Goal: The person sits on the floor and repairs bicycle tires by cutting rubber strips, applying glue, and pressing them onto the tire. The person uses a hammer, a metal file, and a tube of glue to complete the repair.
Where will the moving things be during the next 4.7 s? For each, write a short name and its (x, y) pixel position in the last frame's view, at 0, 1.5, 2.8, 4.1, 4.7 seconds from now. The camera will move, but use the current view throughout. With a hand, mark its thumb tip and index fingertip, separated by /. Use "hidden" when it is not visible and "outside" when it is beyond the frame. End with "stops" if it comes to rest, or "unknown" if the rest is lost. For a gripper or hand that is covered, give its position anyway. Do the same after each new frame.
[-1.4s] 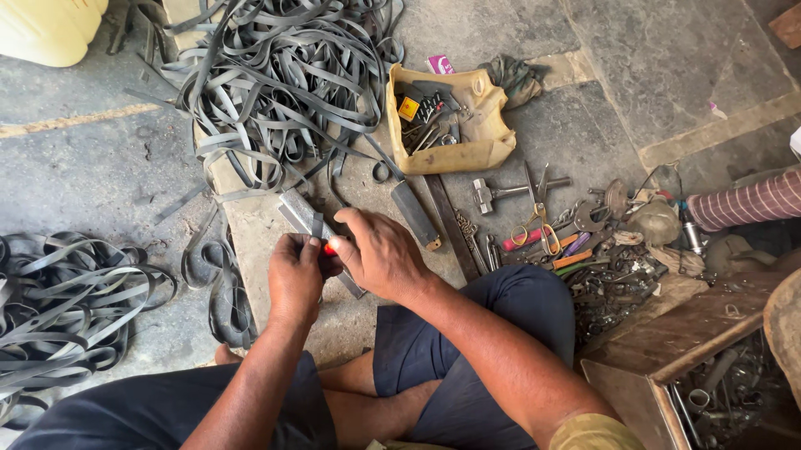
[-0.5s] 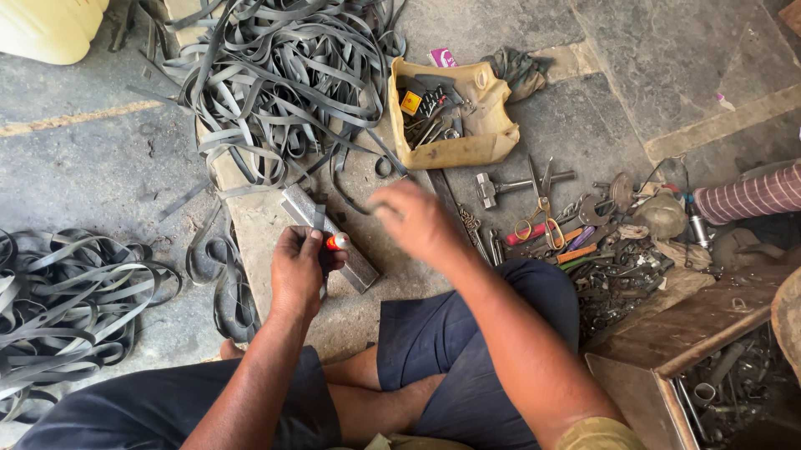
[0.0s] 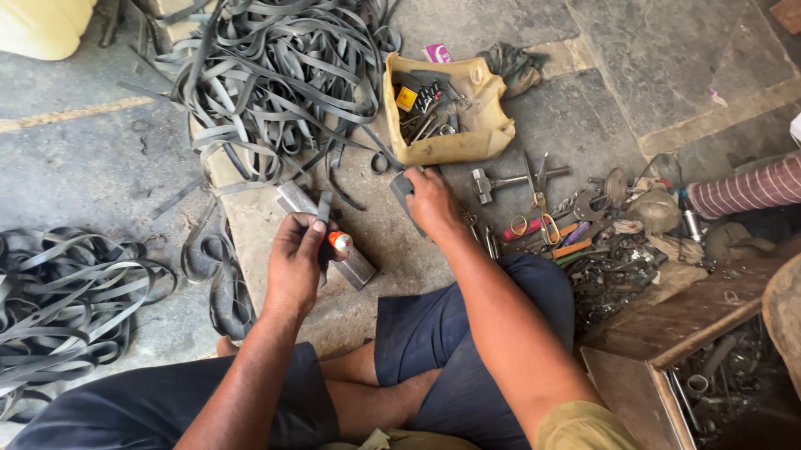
red and yellow glue tube: (338, 241) (374, 210) (357, 221) stops
short gray rubber strip: (324, 210) (337, 245) (341, 248) stops
left hand: (320, 222)/(325, 226) (332, 252)/(331, 258) stops
right hand: (405, 193)/(407, 177) (380, 209)/(386, 183) (358, 222)/(366, 201) stops

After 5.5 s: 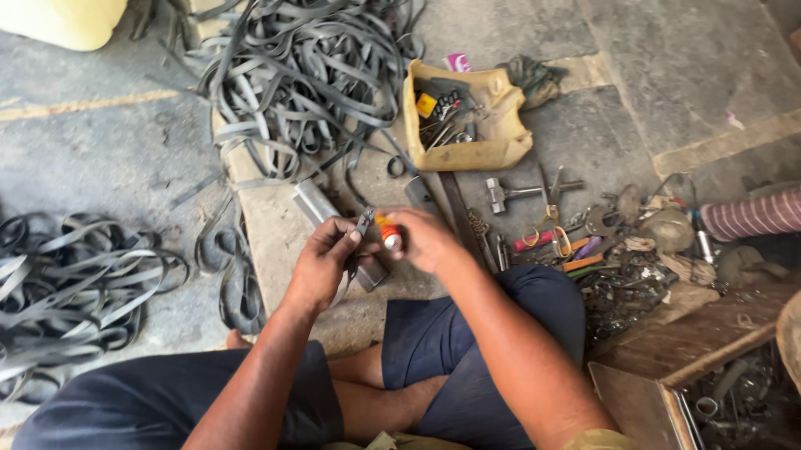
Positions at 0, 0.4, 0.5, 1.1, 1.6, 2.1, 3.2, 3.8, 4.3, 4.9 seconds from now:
red and yellow glue tube: (389, 233) (361, 229) (349, 226) (350, 225) (351, 227) (355, 227) (351, 229) (352, 224) (405, 205) (416, 209)
short gray rubber strip: (364, 224) (342, 222) (331, 219) (335, 216) (336, 217) (337, 214) (336, 217) (337, 210) (341, 224) (350, 247)
small black tube cap: hidden hidden hidden (371, 218) (370, 222) (373, 223) (369, 226) (375, 218) (408, 208) (440, 198)
left hand: (353, 233)/(358, 238) (336, 230)/(341, 233) (326, 227)/(330, 228) (329, 225)/(331, 227) (330, 224)/(332, 227) (333, 223)/(336, 226) (330, 222)/(332, 225) (330, 219)/(335, 221) (336, 234)/(339, 239) (344, 254)/(346, 260)
right hand: (395, 216)/(385, 214) (400, 203)/(399, 200) (417, 197)/(422, 189) (376, 221)/(374, 209) (376, 226)/(371, 217) (374, 225)/(374, 218) (372, 229)/(369, 219) (372, 217)/(375, 201) (427, 191)/(421, 189) (376, 262)/(361, 236)

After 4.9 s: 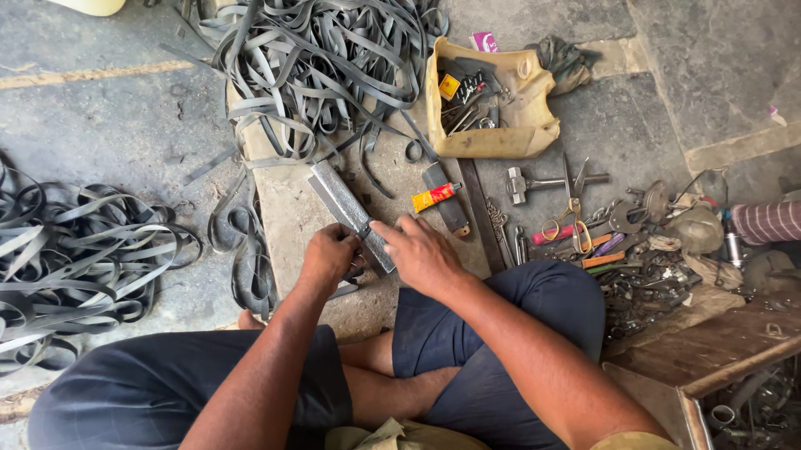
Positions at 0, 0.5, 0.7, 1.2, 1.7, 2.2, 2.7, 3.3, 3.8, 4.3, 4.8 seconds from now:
short gray rubber strip: (363, 231) (364, 233) (364, 232) (365, 232) (363, 233) (363, 234) (366, 232) (370, 231) (336, 175) (347, 184) (318, 177)
left hand: (357, 238)/(357, 244) (358, 235)/(360, 242) (359, 235)/(360, 242) (358, 235)/(360, 242) (353, 239)/(356, 245) (354, 238)/(356, 245) (357, 238)/(359, 244) (359, 236)/(360, 243) (334, 193)/(335, 194) (340, 199)/(342, 197) (318, 190)/(320, 195)
right hand: (389, 249)/(375, 221) (383, 257)/(369, 226) (382, 257)/(368, 225) (378, 259)/(369, 225) (378, 258)/(371, 223) (376, 257)/(370, 223) (383, 251)/(375, 222) (390, 261)/(374, 235) (360, 258)/(347, 229) (343, 282)/(336, 247) (374, 251)/(371, 227)

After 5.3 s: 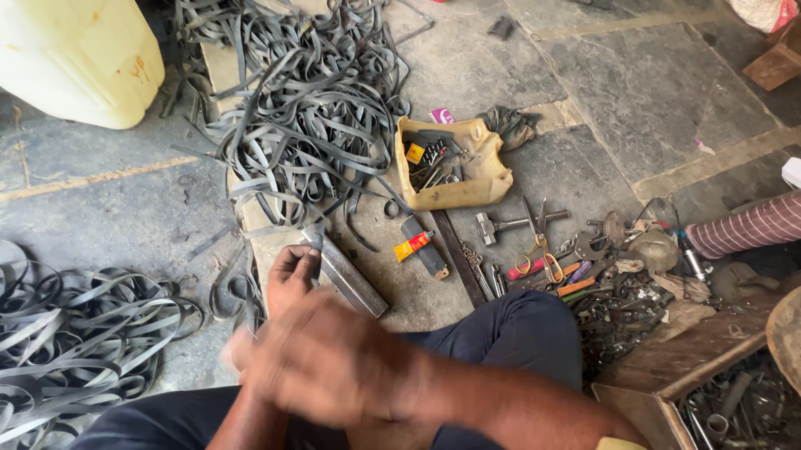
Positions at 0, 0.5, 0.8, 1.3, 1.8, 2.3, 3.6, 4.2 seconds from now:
short gray rubber strip: (315, 241) (321, 239) (325, 239) (324, 237) (318, 239) (309, 237) (367, 261) (372, 260)
left hand: (312, 252)/(315, 255) (318, 253)/(320, 255) (323, 255)/(324, 256) (319, 253)/(320, 254) (312, 252)/(314, 253) (312, 254)/(313, 256) (354, 273)/(354, 267) (357, 275)/(359, 265)
right hand: (288, 352)/(277, 340) (343, 318)/(334, 281) (338, 320)/(331, 306) (339, 321)/(326, 299) (323, 348)/(314, 295) (329, 347)/(318, 300) (373, 268)/(360, 256) (375, 268)/(366, 259)

